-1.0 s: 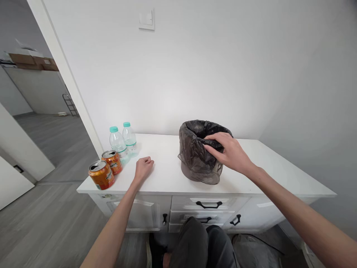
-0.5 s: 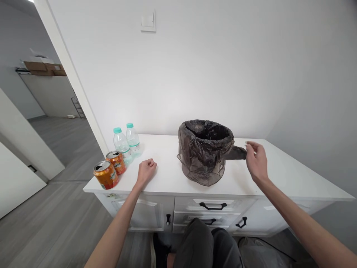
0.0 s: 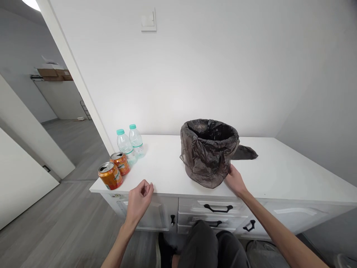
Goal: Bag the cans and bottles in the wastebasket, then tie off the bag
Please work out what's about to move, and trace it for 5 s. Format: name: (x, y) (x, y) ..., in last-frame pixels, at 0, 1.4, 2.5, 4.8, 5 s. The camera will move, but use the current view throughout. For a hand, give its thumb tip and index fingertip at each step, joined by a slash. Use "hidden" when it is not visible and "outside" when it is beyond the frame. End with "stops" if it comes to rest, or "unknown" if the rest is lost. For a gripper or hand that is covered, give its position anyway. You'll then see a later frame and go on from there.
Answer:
left hand: (153, 185)/(146, 194) (148, 155)/(143, 148) (147, 132)/(143, 123) (129, 134)/(124, 127) (131, 133)/(131, 128)

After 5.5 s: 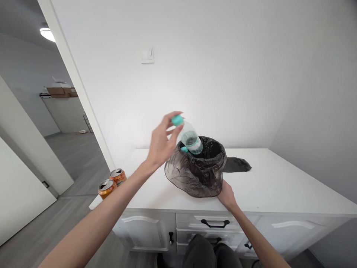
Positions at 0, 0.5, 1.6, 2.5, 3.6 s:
clear bottle with teal cap: (189, 136) (197, 156) hidden hidden hidden
orange soda can: (108, 190) (108, 190) (119, 191) (187, 134) (194, 152)
orange soda can: (119, 178) (119, 178) (119, 178) (119, 178) (124, 187)
left hand: (181, 123)/(180, 114) (192, 145)/(196, 140) (132, 174)/(128, 168) (191, 134)/(184, 121) (127, 187)/(124, 174)

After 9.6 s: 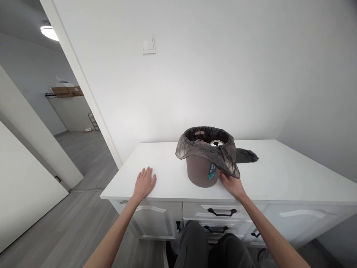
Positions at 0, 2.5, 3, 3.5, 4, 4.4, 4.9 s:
mauve plastic wastebasket: (205, 160) (205, 160) (205, 160) (205, 160) (203, 159) (202, 159) (194, 163)
translucent black bin liner: (208, 150) (208, 150) (208, 150) (208, 150) (207, 150) (205, 150) (197, 153)
left hand: (154, 176)/(152, 170) (154, 176)/(153, 170) (154, 176)/(152, 169) (154, 176)/(152, 169) (154, 176)/(151, 169) (154, 176)/(152, 170) (154, 160)/(155, 159)
right hand: (222, 174)/(219, 172) (220, 173)/(220, 168) (226, 167)/(225, 165) (227, 135)/(226, 141) (221, 139)/(224, 139) (220, 139)/(223, 139) unknown

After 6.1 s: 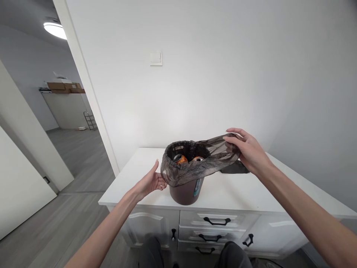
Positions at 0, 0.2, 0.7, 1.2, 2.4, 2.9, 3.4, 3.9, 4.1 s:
translucent black bin liner: (196, 162) (198, 160) (197, 155) (197, 156) (188, 156) (189, 159) (189, 159) (187, 150) (188, 156)
left hand: (161, 157)/(167, 179) (165, 155)/(166, 164) (158, 139)/(159, 145) (160, 133)/(163, 133) (134, 130)/(132, 143) (132, 155)/(139, 157) (162, 167)/(167, 154) (159, 126)/(165, 135) (160, 123)/(160, 138)
right hand: (224, 137)/(227, 131) (222, 138)/(226, 133) (242, 136)/(245, 134) (240, 139)/(239, 137) (242, 140)/(252, 149) (247, 152)/(245, 152) (220, 173)/(215, 162) (216, 125)/(214, 131) (212, 126)/(212, 132)

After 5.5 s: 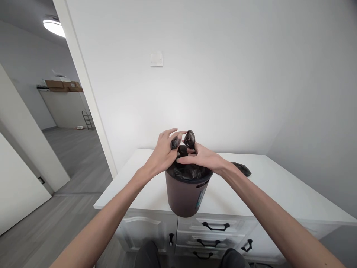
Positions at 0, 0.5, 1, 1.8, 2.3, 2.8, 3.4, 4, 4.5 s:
translucent black bin liner: (187, 164) (190, 164) (192, 165) (193, 167) (188, 165) (188, 165) (185, 166) (232, 157) (267, 150)
left hand: (181, 140)/(187, 136) (200, 163)/(187, 125) (185, 159)/(193, 157) (195, 157)/(194, 167) (189, 145)/(185, 158) (172, 142)/(171, 151) (182, 138)/(184, 150) (155, 159)/(155, 162) (153, 179)/(153, 181)
right hand: (179, 161)/(178, 145) (182, 143)/(175, 152) (196, 135)/(191, 160) (200, 149)/(199, 150) (193, 155)/(188, 147) (205, 170)/(205, 170) (183, 159)/(189, 164) unknown

